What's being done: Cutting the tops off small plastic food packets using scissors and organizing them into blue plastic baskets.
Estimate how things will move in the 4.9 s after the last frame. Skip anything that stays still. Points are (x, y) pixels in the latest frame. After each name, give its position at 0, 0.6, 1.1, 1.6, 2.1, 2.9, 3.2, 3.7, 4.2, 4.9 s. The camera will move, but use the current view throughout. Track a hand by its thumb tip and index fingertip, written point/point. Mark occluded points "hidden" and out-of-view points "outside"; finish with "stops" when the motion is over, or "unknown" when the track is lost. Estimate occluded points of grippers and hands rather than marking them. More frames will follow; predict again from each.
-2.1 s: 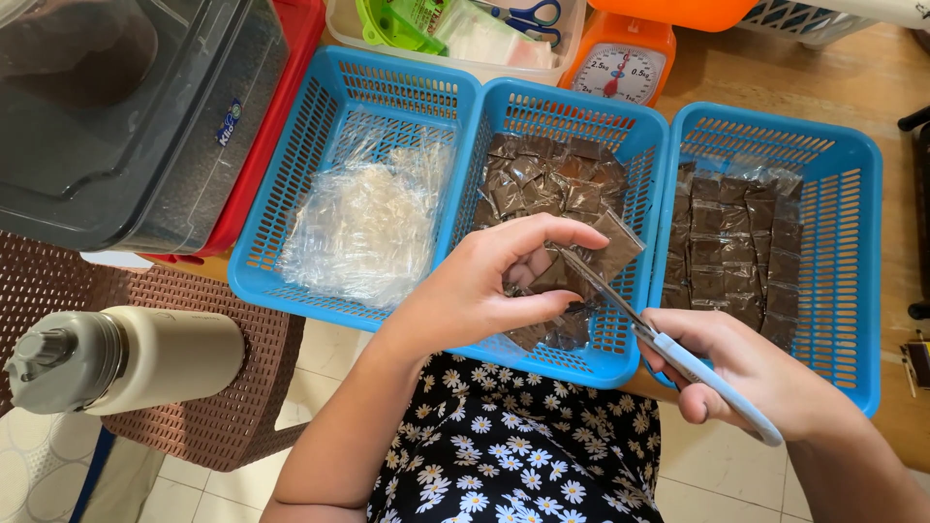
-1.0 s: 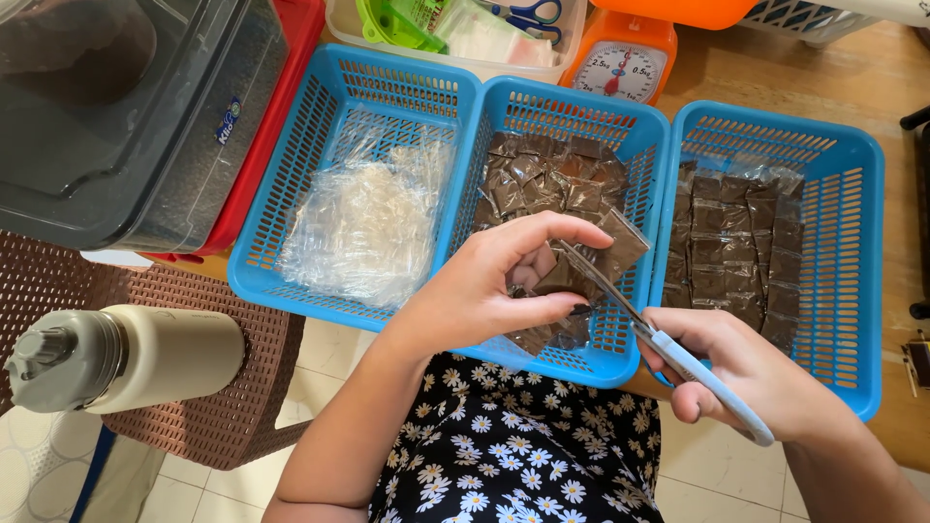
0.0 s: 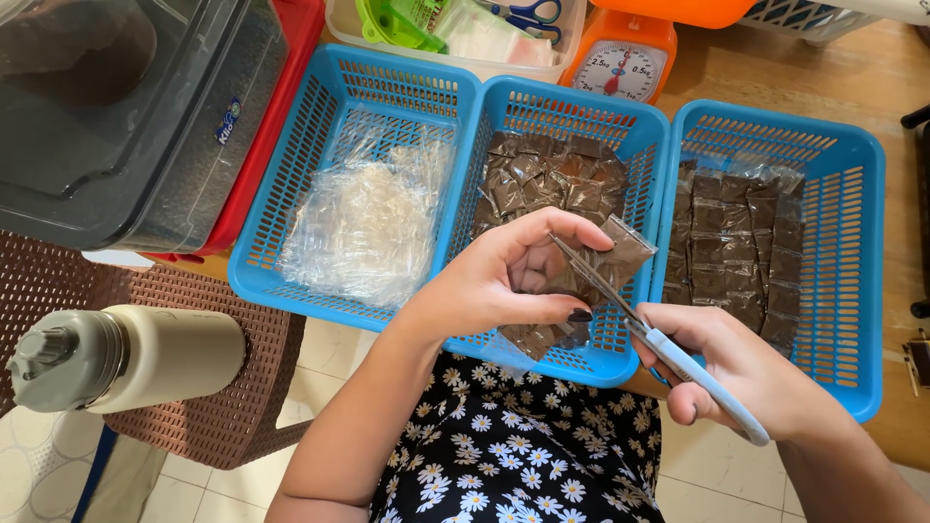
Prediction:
light blue-handled scissors: (652, 336) (651, 333) (645, 329) (641, 325) (663, 266) (693, 216) (687, 234) (672, 339) (660, 333) (654, 329)
bunch of brown plastic food packets: (597, 267) (597, 265) (603, 271) (608, 276) (572, 254) (598, 244) (587, 237) (586, 237) (586, 255) (586, 254)
left hand: (583, 308)/(604, 250) (578, 305)/(605, 245) (585, 313)/(613, 251) (591, 318)/(617, 258) (572, 288)/(589, 204) (578, 290)/(594, 214) (575, 280)/(595, 247) (568, 280)/(591, 241) (573, 295)/(595, 252) (570, 295)/(595, 252)
right hand: (685, 403)/(669, 375) (684, 396)/(670, 372) (679, 396)/(650, 368) (674, 385)/(640, 364) (663, 315)/(632, 304) (634, 243)/(634, 242) (665, 270)/(642, 263) (699, 393)/(679, 377) (688, 385)/(668, 369) (682, 385)/(668, 368)

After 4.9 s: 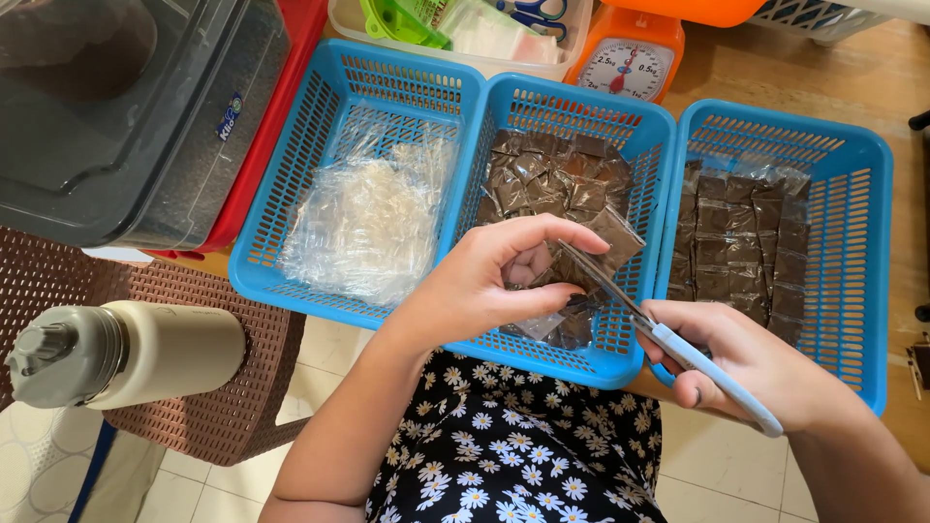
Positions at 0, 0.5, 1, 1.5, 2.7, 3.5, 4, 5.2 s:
light blue-handled scissors: (658, 331) (657, 339) (656, 339) (654, 338) (654, 338) (646, 332) (641, 328) (677, 223)
bunch of brown plastic food packets: (591, 254) (595, 266) (593, 262) (592, 264) (598, 266) (607, 276) (604, 278) (590, 259)
left hand: (575, 296)/(600, 252) (578, 305)/(604, 266) (576, 301)/(603, 259) (575, 301)/(603, 258) (580, 303)/(602, 254) (587, 316)/(611, 259) (588, 321)/(612, 263) (575, 294)/(605, 267)
right hand: (688, 389)/(672, 370) (689, 396)/(655, 372) (691, 397)/(653, 374) (690, 399)/(661, 373) (686, 403)/(672, 379) (681, 396)/(647, 371) (669, 386)/(640, 367) (633, 258)/(627, 252)

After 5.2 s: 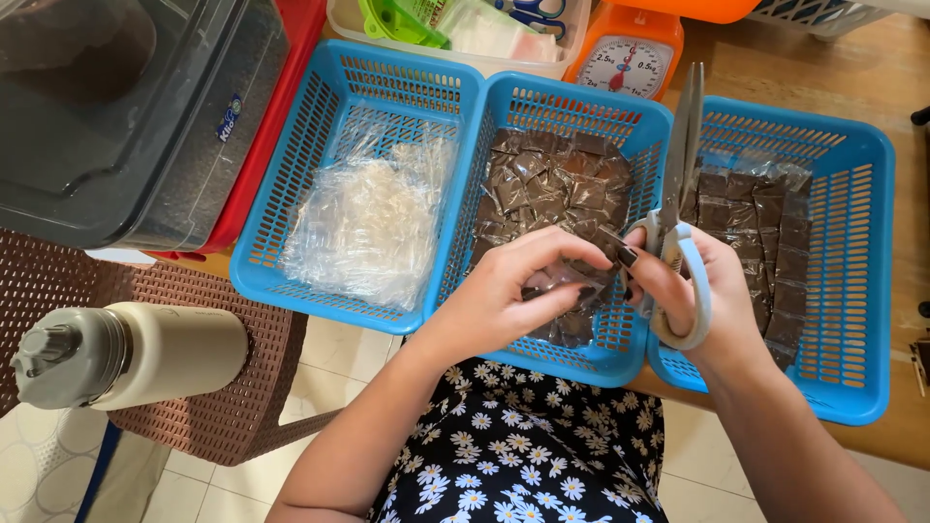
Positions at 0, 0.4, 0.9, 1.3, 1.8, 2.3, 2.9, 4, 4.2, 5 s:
light blue-handled scissors: (676, 221) (683, 231) (659, 333) (649, 327) (645, 328) (645, 329) (644, 331) (642, 339) (642, 338) (631, 331)
bunch of brown plastic food packets: (589, 257) (586, 243) (585, 236) (591, 240) (593, 245) (592, 246) (594, 248) (608, 260) (610, 261) (617, 268)
left hand: (574, 292)/(603, 265) (572, 279)/(596, 249) (571, 279)/(591, 240) (574, 285)/(598, 245) (575, 292)/(601, 247) (561, 293)/(601, 248) (572, 292)/(604, 249) (581, 309)/(605, 251) (584, 310)/(609, 249) (590, 321)/(618, 257)
right hand: (632, 256)/(627, 250) (667, 270)/(641, 266) (684, 399)/(670, 370) (669, 396)/(658, 362) (674, 400)/(658, 364) (657, 400)/(664, 366) (655, 402)/(662, 365) (667, 418)/(662, 371) (669, 416)/(661, 370) (653, 405)/(642, 363)

